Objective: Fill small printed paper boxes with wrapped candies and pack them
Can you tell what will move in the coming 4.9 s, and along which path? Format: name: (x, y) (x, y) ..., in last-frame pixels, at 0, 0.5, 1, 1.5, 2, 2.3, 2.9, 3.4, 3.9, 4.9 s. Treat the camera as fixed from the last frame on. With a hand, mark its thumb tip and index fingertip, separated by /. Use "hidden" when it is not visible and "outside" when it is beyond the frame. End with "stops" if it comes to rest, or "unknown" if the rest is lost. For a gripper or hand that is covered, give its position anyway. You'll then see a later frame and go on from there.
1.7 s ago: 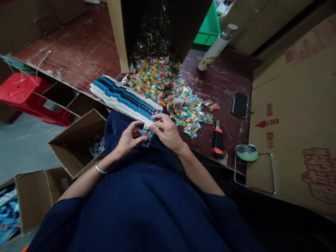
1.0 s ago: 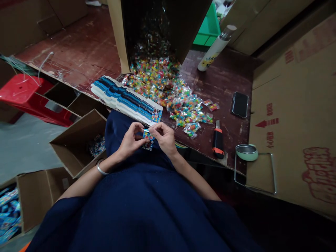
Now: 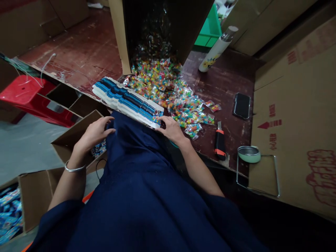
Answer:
small blue printed paper box: (158, 118) (142, 128) (147, 141) (148, 134) (149, 139) (147, 137) (147, 142) (141, 152) (152, 140) (150, 141)
clear packet of colorful candies: hidden hidden hidden hidden hidden hidden hidden (183, 123) (163, 125) hidden
left hand: (114, 129)/(115, 120) (138, 122)/(146, 127) (149, 142)/(152, 138) (147, 133)/(140, 123) (150, 138)/(144, 129) (148, 137)/(142, 127) (150, 140)/(148, 132) (134, 156)/(140, 152) (153, 141)/(153, 137) (151, 139)/(143, 130)
right hand: (156, 128)/(156, 121) (149, 143)/(146, 144) (146, 141)/(151, 136) (150, 131)/(151, 132) (151, 129)/(153, 131) (148, 130)/(152, 131) (150, 136)/(150, 136) (177, 124)/(182, 123) (169, 122)/(169, 123) (151, 130)/(154, 130)

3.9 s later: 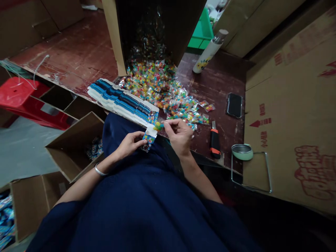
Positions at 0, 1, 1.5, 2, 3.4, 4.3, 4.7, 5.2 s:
small blue printed paper box: (153, 117) (153, 117) (153, 117) (153, 118) (142, 134) (143, 139) (145, 139) (145, 146)
left hand: (150, 142)/(150, 138) (148, 139)/(139, 131) (145, 140)/(145, 130) (115, 131)/(114, 124) (142, 133)/(138, 132) (145, 138)/(137, 129) (144, 141)/(142, 126) (145, 143)/(140, 136)
right hand: (165, 122)/(164, 124) (146, 130)/(150, 131) (147, 129)/(149, 137) (153, 128)/(152, 126) (145, 132)/(147, 133) (146, 130)/(148, 128) (145, 127)/(149, 130) (179, 128)/(180, 130)

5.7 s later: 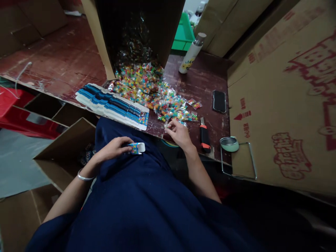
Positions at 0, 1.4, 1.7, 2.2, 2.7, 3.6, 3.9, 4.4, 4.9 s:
small blue printed paper box: (136, 148) (135, 140) (136, 140) hidden hidden hidden hidden hidden hidden
small blue printed paper box: (143, 118) (143, 118) (143, 118) (143, 119) (141, 121) (131, 135) (134, 134) (134, 140) (135, 140)
left hand: (134, 150)/(136, 148) (137, 140)/(130, 132) (136, 141)/(133, 127) (102, 135)/(105, 129) (127, 127)/(130, 133) (133, 135)/(133, 135) (135, 136)/(126, 122) (135, 138)/(128, 131) (135, 141)/(130, 129)
right hand: (164, 129)/(167, 127) (133, 131)/(138, 132) (135, 129)/(139, 132) (140, 130)/(140, 121) (145, 127)/(144, 130) (133, 135)/(137, 134) (136, 131)/(139, 123) (136, 130)/(140, 129) (132, 129)/(138, 131)

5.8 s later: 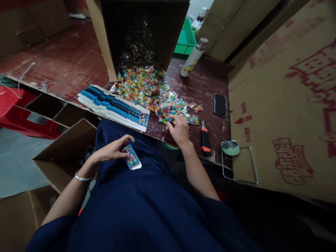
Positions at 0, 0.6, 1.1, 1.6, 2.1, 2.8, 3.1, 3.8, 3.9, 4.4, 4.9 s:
small blue printed paper box: (132, 157) (141, 139) (141, 139) (140, 145) (139, 143) hidden hidden hidden hidden hidden hidden
small blue printed paper box: (144, 120) (144, 120) (144, 120) (144, 120) (144, 120) (144, 120) (139, 122) (132, 141) (131, 137) (136, 138) (138, 144)
clear packet of colorful candies: (171, 122) (156, 125) hidden hidden hidden hidden hidden hidden hidden hidden hidden
left hand: (131, 156)/(134, 144) (140, 145)/(139, 141) (141, 143)/(135, 127) (142, 145)/(135, 133) (139, 145)/(138, 130) (113, 138)/(113, 130) (127, 129)/(131, 134) (136, 144)/(138, 141) (135, 139)/(136, 137) (136, 140)/(129, 125) (139, 143)/(133, 134)
right hand: (165, 121)/(166, 118) (162, 122)/(162, 124) (144, 135)/(144, 128) (140, 135)/(144, 132) (139, 132)/(143, 137) (143, 130)/(142, 129) (145, 133)/(141, 133) (134, 141)/(140, 137) (135, 138)/(140, 130) (138, 134)/(139, 125) (139, 132)/(142, 130)

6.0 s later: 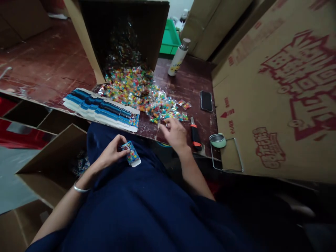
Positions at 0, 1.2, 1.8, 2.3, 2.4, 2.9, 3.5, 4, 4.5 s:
small blue printed paper box: (132, 153) (130, 141) (131, 146) (130, 145) (128, 147) hidden hidden hidden hidden
small blue printed paper box: (134, 120) (134, 120) (134, 120) (134, 120) (134, 120) (134, 120) (117, 140) (123, 146) (125, 139)
left hand: (130, 151)/(126, 143) (132, 143)/(126, 131) (133, 145)/(125, 138) (132, 146)/(129, 134) (130, 145)/(129, 135) (97, 143)/(97, 135) (116, 138)/(124, 132) (129, 150)/(131, 146) (126, 138)/(121, 137)
right hand: (159, 125)/(162, 122) (133, 136)/(131, 131) (131, 138)/(134, 138) (129, 134)/(133, 138) (130, 134)/(130, 139) (133, 131)/(132, 127) (122, 151)/(119, 139) (124, 146)/(135, 144) (128, 138)/(129, 138)

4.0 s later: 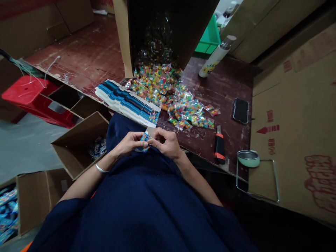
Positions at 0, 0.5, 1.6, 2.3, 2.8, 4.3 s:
small blue printed paper box: (144, 140) (146, 134) (145, 138) (153, 152) (145, 150) (151, 142)
left hand: (149, 145)/(150, 141) (147, 133)/(142, 131) (147, 139)/(141, 129) (153, 147)/(150, 140) (143, 154)/(145, 152) (154, 142)/(144, 132)
right hand: (146, 141)/(155, 141) (149, 133)/(149, 133) (147, 130)/(151, 131) (162, 133)/(162, 133) (179, 122)/(183, 124) (153, 131)/(156, 130)

